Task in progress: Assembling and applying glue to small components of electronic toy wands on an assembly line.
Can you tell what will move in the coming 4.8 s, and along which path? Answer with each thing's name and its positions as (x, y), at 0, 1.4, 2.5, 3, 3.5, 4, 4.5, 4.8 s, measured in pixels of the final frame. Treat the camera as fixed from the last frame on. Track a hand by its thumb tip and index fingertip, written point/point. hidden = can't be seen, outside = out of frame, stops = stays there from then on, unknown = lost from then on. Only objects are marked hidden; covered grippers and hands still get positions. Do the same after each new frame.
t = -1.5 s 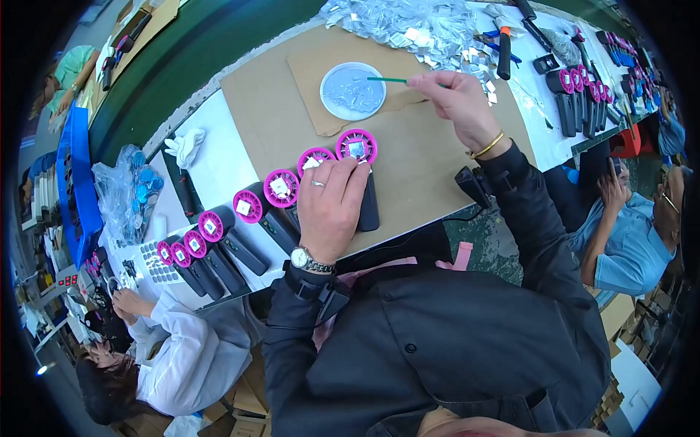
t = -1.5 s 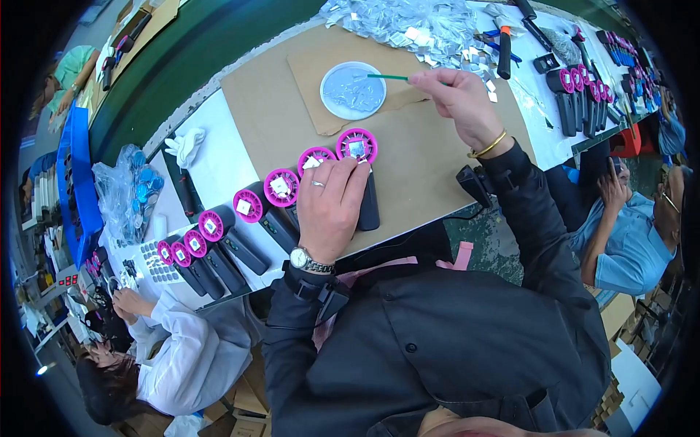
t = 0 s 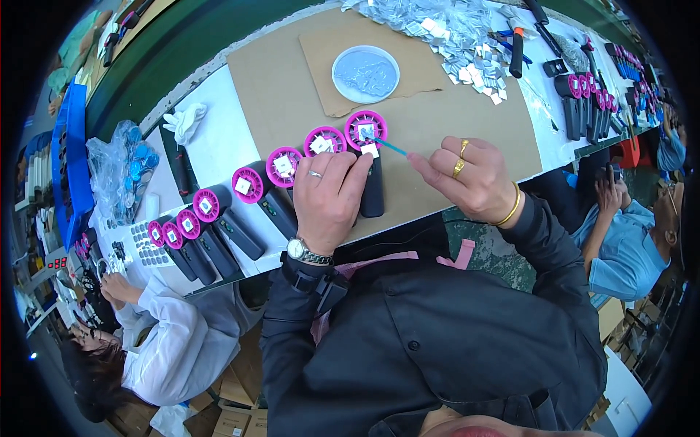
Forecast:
green glue applicator stick: (388, 145) (406, 100) (387, 93) (403, 74) (416, 131) (379, 148) (390, 151) (385, 162)
left hand: (361, 173)/(367, 154) (323, 161)/(309, 144) (328, 190)/(326, 178) (330, 193)/(337, 176) (346, 177)/(352, 162) (354, 174)/(361, 156) (354, 174)/(361, 158) (355, 169)/(357, 160)
right hand: (434, 173)/(413, 158) (431, 107)/(432, 100) (409, 94)/(405, 95) (439, 81)/(426, 81) (440, 144)/(434, 125) (421, 176)/(401, 160) (429, 173)/(417, 155) (427, 179)/(414, 167)

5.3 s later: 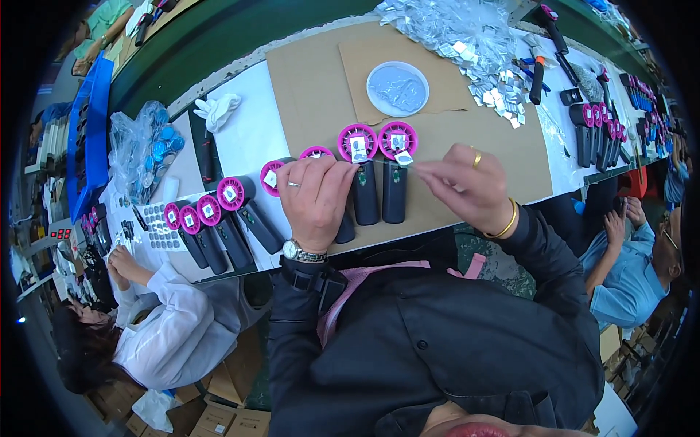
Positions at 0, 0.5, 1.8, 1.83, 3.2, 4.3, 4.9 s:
green glue applicator stick: (392, 164) (412, 90) (412, 88) (412, 86) (322, 185) (393, 108) (399, 95)
left hand: (350, 168)/(345, 163) (305, 190)/(294, 180) (308, 203)/(310, 188) (308, 203)/(310, 188) (311, 205)/(309, 195) (276, 201)/(260, 195) (270, 216)/(262, 207)
right hand: (428, 180)/(421, 168) (429, 97)/(430, 90) (438, 95)/(429, 96) (438, 93)/(429, 94) (368, 198)/(342, 192) (416, 122)/(415, 113) (414, 100)/(416, 93)

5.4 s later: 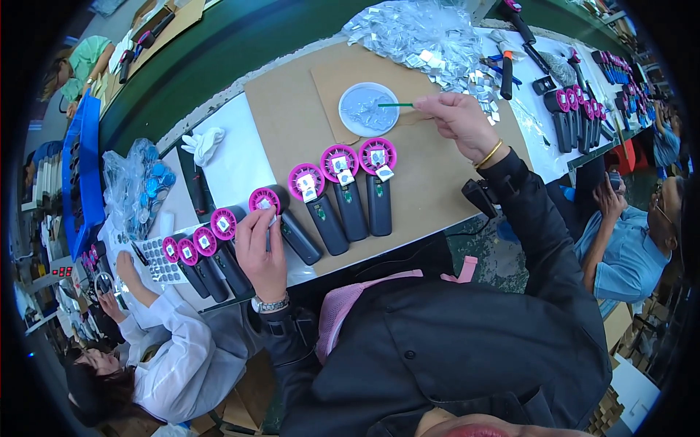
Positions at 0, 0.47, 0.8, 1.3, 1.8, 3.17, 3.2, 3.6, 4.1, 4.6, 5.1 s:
green glue applicator stick: (396, 105) (410, 101) (405, 73) (302, 195) (276, 212) (294, 213) (299, 207) (391, 114) (384, 117) stops
black wand with pink round head: (378, 188) (378, 188) (378, 188) (378, 188) (378, 188) (378, 188) (378, 188) (378, 188) (378, 188) (374, 186) (386, 200)
small square metal plate: hidden hidden hidden hidden hidden hidden hidden hidden hidden (470, 104) (481, 115)
left hand: (275, 221)/(270, 208) (277, 223)/(272, 208) (277, 223)/(273, 207) (279, 229)/(274, 216) (282, 228)/(275, 217) (277, 223)/(267, 225) (278, 223)/(268, 225) (304, 224)/(286, 226) (360, 220)/(348, 214) (394, 207)/(363, 183) (399, 211)/(368, 176)
right hand: (420, 101)/(416, 106) (434, 102)/(429, 106) (440, 78)/(428, 80) (329, 193)/(309, 175) (325, 223)/(289, 216) (337, 210)/(317, 202) (339, 206)/(320, 194) (418, 126)/(409, 116) (481, 103)/(482, 96) (464, 108)/(469, 100) (489, 111)/(480, 105)

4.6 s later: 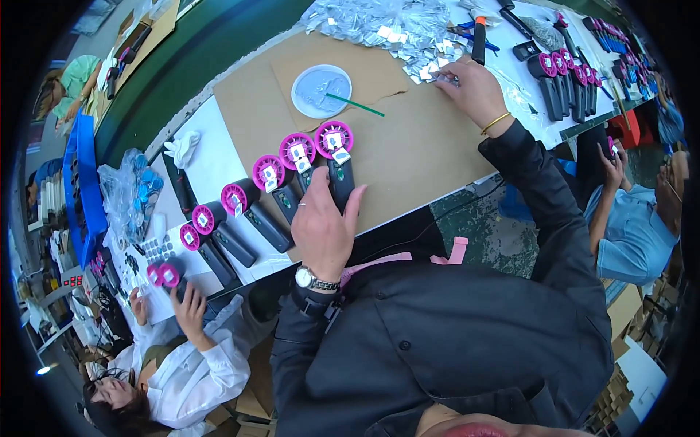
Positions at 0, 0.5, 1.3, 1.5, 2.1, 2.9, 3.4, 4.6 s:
black wand with pink round head: (340, 169) (356, 183) (354, 189) stops
small square metal plate: (446, 76) (456, 87) (336, 163) stops
left hand: (362, 189)/(325, 167) (369, 192)/(332, 160) (356, 187)/(316, 131) (355, 180)/(310, 125) (352, 177)/(306, 125) (351, 175)/(306, 121) (353, 175)/(310, 120) (353, 172)/(313, 121)
right hand: (439, 81)/(445, 72) (462, 81)/(453, 76) (354, 147)/(351, 141) (347, 151)/(346, 143) (345, 153)/(347, 148) (347, 146)/(347, 133) (354, 155)/(354, 132) (347, 158)/(351, 135)

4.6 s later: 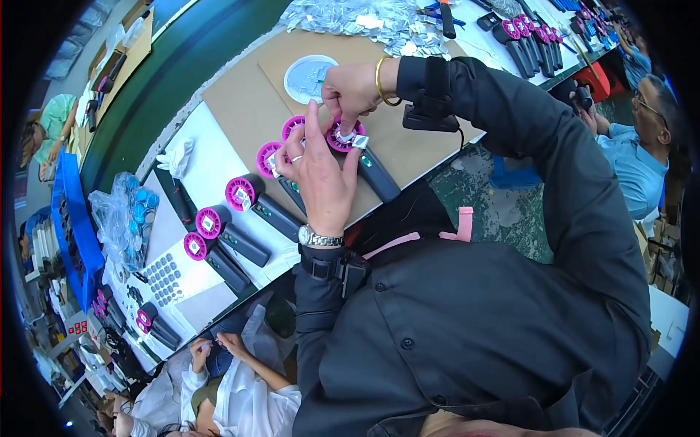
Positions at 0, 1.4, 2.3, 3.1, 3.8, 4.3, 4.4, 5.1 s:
black wand with pink round head: (295, 130) (295, 130) (317, 164) (319, 162) (321, 162) (328, 169) stops
small square metal plate: hidden (425, 57) (299, 132) (299, 136) (303, 134) (308, 143) stops
small square metal plate: hidden hidden hidden hidden hidden hidden (441, 60) (390, 69)
left hand: (354, 150)/(312, 101) (291, 171)/(264, 154) (314, 154)/(269, 111) (308, 157)/(267, 112) (310, 154)/(276, 114) (317, 161)/(280, 123) (317, 164)/(278, 127) (290, 183)/(248, 152)
right hand: (346, 139)/(346, 117) (427, 59)/(428, 56) (305, 123)/(305, 118) (308, 129)/(308, 120) (310, 131)/(307, 114) (434, 52)/(437, 46) (439, 59)/(442, 55) (401, 66)/(399, 59)

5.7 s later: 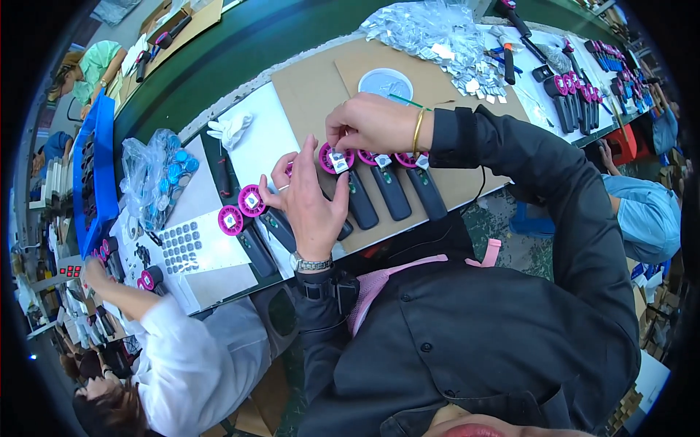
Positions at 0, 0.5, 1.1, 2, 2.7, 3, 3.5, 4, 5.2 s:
left hand: (344, 176)/(313, 136) (346, 175)/(314, 133) (342, 174)/(308, 129) (342, 176)/(317, 136) (307, 181)/(301, 186) (281, 347)/(265, 327) outside (278, 311)/(282, 322) (343, 237)/(322, 249)
right hand: (339, 146)/(339, 139) (336, 151)/(334, 146) (338, 153)/(338, 149) (337, 150)/(335, 135) (470, 95)/(478, 96) (475, 98)/(477, 94) (471, 107)/(469, 90) (419, 118)/(401, 106) (391, 118)/(372, 104)

